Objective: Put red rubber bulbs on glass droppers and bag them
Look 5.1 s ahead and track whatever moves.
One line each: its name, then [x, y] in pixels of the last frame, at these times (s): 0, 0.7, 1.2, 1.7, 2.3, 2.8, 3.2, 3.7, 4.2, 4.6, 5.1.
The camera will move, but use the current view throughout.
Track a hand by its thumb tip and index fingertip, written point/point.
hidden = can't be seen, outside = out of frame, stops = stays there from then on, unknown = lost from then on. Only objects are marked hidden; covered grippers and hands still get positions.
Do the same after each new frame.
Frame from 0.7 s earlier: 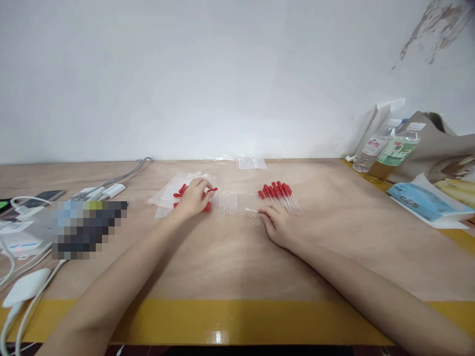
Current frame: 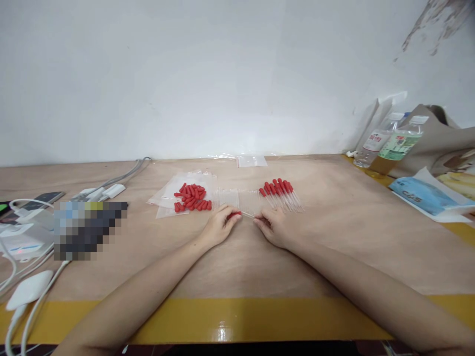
red rubber bulb: [235, 214] [240, 225] [238, 227] [240, 223] [274, 184] hidden hidden hidden hidden hidden hidden
clear glass dropper tube: [251, 218] [253, 224] [253, 225] [254, 222] [278, 196] hidden hidden hidden hidden hidden hidden
red rubber bulb: hidden hidden hidden hidden hidden hidden hidden [209, 204] [239, 221] [239, 222] [240, 218]
clear glass dropper tube: hidden hidden hidden hidden hidden hidden hidden hidden [263, 211] [256, 219] [255, 221]
left hand: [240, 216]/[242, 214] [244, 227]/[247, 229] [245, 230]/[246, 230] [244, 229]/[245, 217] [237, 225]/[241, 215] [237, 225]/[241, 216] [235, 221]/[236, 215] [212, 205]/[206, 205] [233, 221]/[235, 221] [240, 222]/[242, 223] [244, 221]/[244, 219]
right hand: [255, 220]/[256, 223] [259, 222]/[260, 226] [255, 225]/[260, 232] [258, 219]/[261, 226] [278, 194]/[281, 200] [273, 193]/[278, 201] [260, 199]/[263, 202] [261, 193]/[263, 196] [266, 216]/[261, 212] [262, 224]/[259, 224] [257, 226]/[257, 227]

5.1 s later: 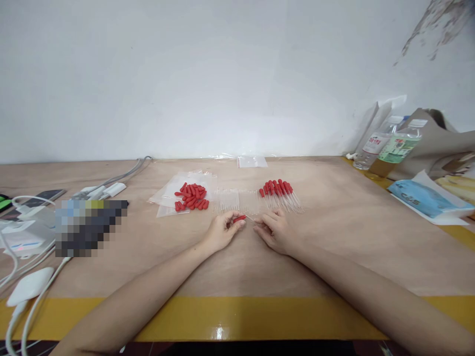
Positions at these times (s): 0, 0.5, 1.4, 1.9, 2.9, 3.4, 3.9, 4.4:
red rubber bulb: [240, 218] [241, 225] [247, 214] [284, 185] hidden hidden hidden hidden
red rubber bulb: hidden hidden hidden hidden hidden [234, 211] [237, 216] [238, 225]
clear glass dropper tube: hidden hidden hidden hidden hidden [257, 211] [252, 219] [252, 225]
left hand: [244, 221]/[244, 219] [246, 226]/[247, 227] [244, 228]/[243, 214] [241, 228]/[242, 222] [212, 204]/[205, 203] [233, 212]/[234, 207] [241, 219]/[243, 216] [243, 227]/[245, 228]
right hand: [257, 226]/[257, 227] [261, 224]/[255, 226] [261, 216]/[261, 219] [280, 188]/[285, 195] [262, 199]/[265, 205] [264, 216]/[257, 212] [257, 225]/[250, 221] [258, 225]/[250, 225]

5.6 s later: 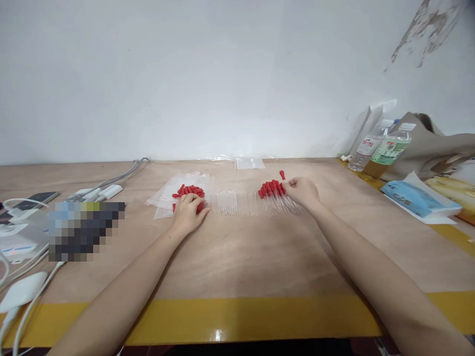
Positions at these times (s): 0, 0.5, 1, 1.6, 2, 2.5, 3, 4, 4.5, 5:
red rubber bulb: [283, 175] [277, 185] [281, 190] hidden hidden hidden hidden hidden hidden hidden
red rubber bulb: hidden hidden hidden hidden hidden hidden [217, 202] [238, 223] [238, 227] [239, 228]
clear glass dropper tube: hidden hidden hidden hidden hidden hidden [253, 215] [251, 224] [252, 226] [251, 228]
left hand: [209, 208]/[206, 202] [206, 207]/[204, 205] [206, 207]/[204, 204] [206, 207]/[204, 205] [206, 207]/[201, 202] [202, 205]/[198, 208] [216, 205]/[216, 204] [242, 224]/[245, 225] [244, 229]/[245, 229] [244, 230]/[244, 229]
right hand: [284, 186]/[286, 193] [274, 191]/[277, 196] [274, 194]/[278, 198] [273, 194]/[278, 203] [265, 194]/[270, 203] [254, 201]/[256, 204] [258, 218]/[255, 215] [258, 224]/[253, 225] [258, 225]/[255, 228] [253, 226]/[255, 234]

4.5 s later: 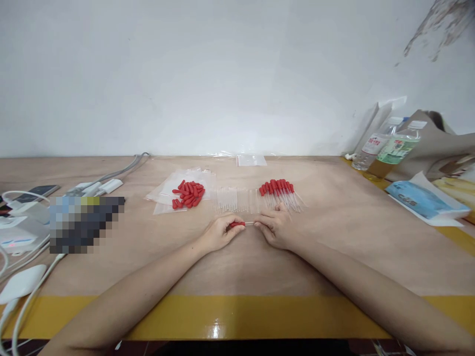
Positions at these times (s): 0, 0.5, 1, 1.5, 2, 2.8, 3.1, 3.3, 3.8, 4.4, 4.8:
red rubber bulb: [237, 224] [239, 225] [257, 186] stops
clear glass dropper tube: [252, 223] [251, 226] [264, 195] hidden hidden [263, 198] stops
red rubber bulb: hidden hidden hidden hidden hidden [174, 192] [220, 204] [234, 211] [234, 209] [234, 216] [234, 222]
clear glass dropper tube: hidden hidden hidden hidden hidden [256, 207] [254, 209] [253, 211] [250, 213] [247, 219] [249, 221]
left hand: [244, 227]/[245, 226] [244, 228]/[244, 227] [214, 209]/[209, 196] [194, 205]/[192, 200] [194, 203]/[191, 201] [190, 201]/[193, 200] [218, 206]/[221, 204] [235, 215]/[236, 212] [236, 213]/[236, 211] [238, 219]/[237, 218] [241, 225]/[241, 226]
right hand: [258, 222]/[255, 225] [253, 224]/[255, 231] [265, 195]/[268, 205] [259, 192]/[265, 198] [257, 199]/[257, 202] [258, 212]/[254, 210] [258, 213]/[254, 211] [257, 215]/[253, 212] [254, 216]/[250, 215] [251, 222]/[249, 222] [255, 220]/[250, 222]

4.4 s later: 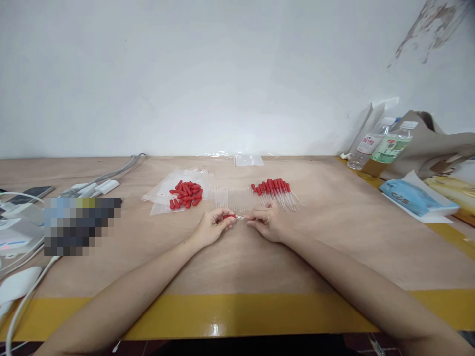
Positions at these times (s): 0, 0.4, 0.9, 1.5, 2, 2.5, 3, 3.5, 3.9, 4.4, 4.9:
red rubber bulb: [231, 216] [231, 221] [231, 223] [251, 185] [254, 187] hidden hidden hidden hidden hidden hidden
clear glass dropper tube: [244, 219] [246, 220] [245, 223] [258, 194] hidden hidden hidden hidden hidden hidden hidden
red rubber bulb: hidden hidden hidden hidden hidden hidden [214, 202] [230, 214] [231, 217] [233, 225] [233, 227]
clear glass dropper tube: hidden hidden hidden hidden hidden hidden [250, 191] [245, 216] [244, 220] [245, 223] [245, 225]
left hand: [235, 219]/[234, 218] [238, 224]/[238, 225] [238, 225]/[239, 225] [217, 207]/[215, 196] [201, 202]/[196, 197] [201, 197]/[201, 196] [217, 204]/[217, 202] [235, 218]/[235, 217] [236, 220]/[237, 220] [238, 227]/[239, 228] [239, 228]/[239, 229]
right hand: [248, 222]/[246, 221] [252, 220]/[247, 221] [246, 221]/[247, 228] [258, 195]/[261, 204] [254, 193]/[260, 198] [253, 198]/[255, 203] [252, 195]/[251, 193] [250, 221]/[247, 218] [250, 223]/[246, 222] [252, 221]/[246, 223] [247, 222]/[249, 227]

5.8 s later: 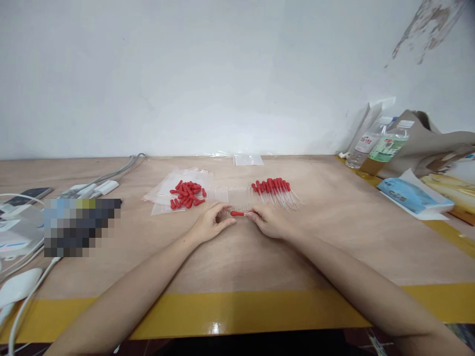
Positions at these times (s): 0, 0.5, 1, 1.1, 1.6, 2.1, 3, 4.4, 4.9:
red rubber bulb: [237, 214] [237, 218] [234, 218] [234, 218] [233, 217] [260, 178] hidden hidden hidden
clear glass dropper tube: [250, 215] [248, 218] [246, 218] [246, 218] [246, 217] [265, 189] hidden hidden hidden
left hand: [235, 220]/[234, 207] [235, 216]/[232, 228] [234, 212]/[229, 227] [234, 212]/[228, 227] [233, 211]/[224, 226] [229, 213]/[230, 208] [223, 212]/[218, 211] [234, 213]/[236, 210] [237, 220]/[238, 219]
right hand: [249, 214]/[249, 219] [248, 217]/[248, 220] [250, 218]/[247, 218] [251, 218]/[246, 218] [251, 217]/[245, 219] [263, 190]/[265, 195] [255, 195]/[258, 200] [251, 217]/[247, 215] [250, 221]/[246, 220]

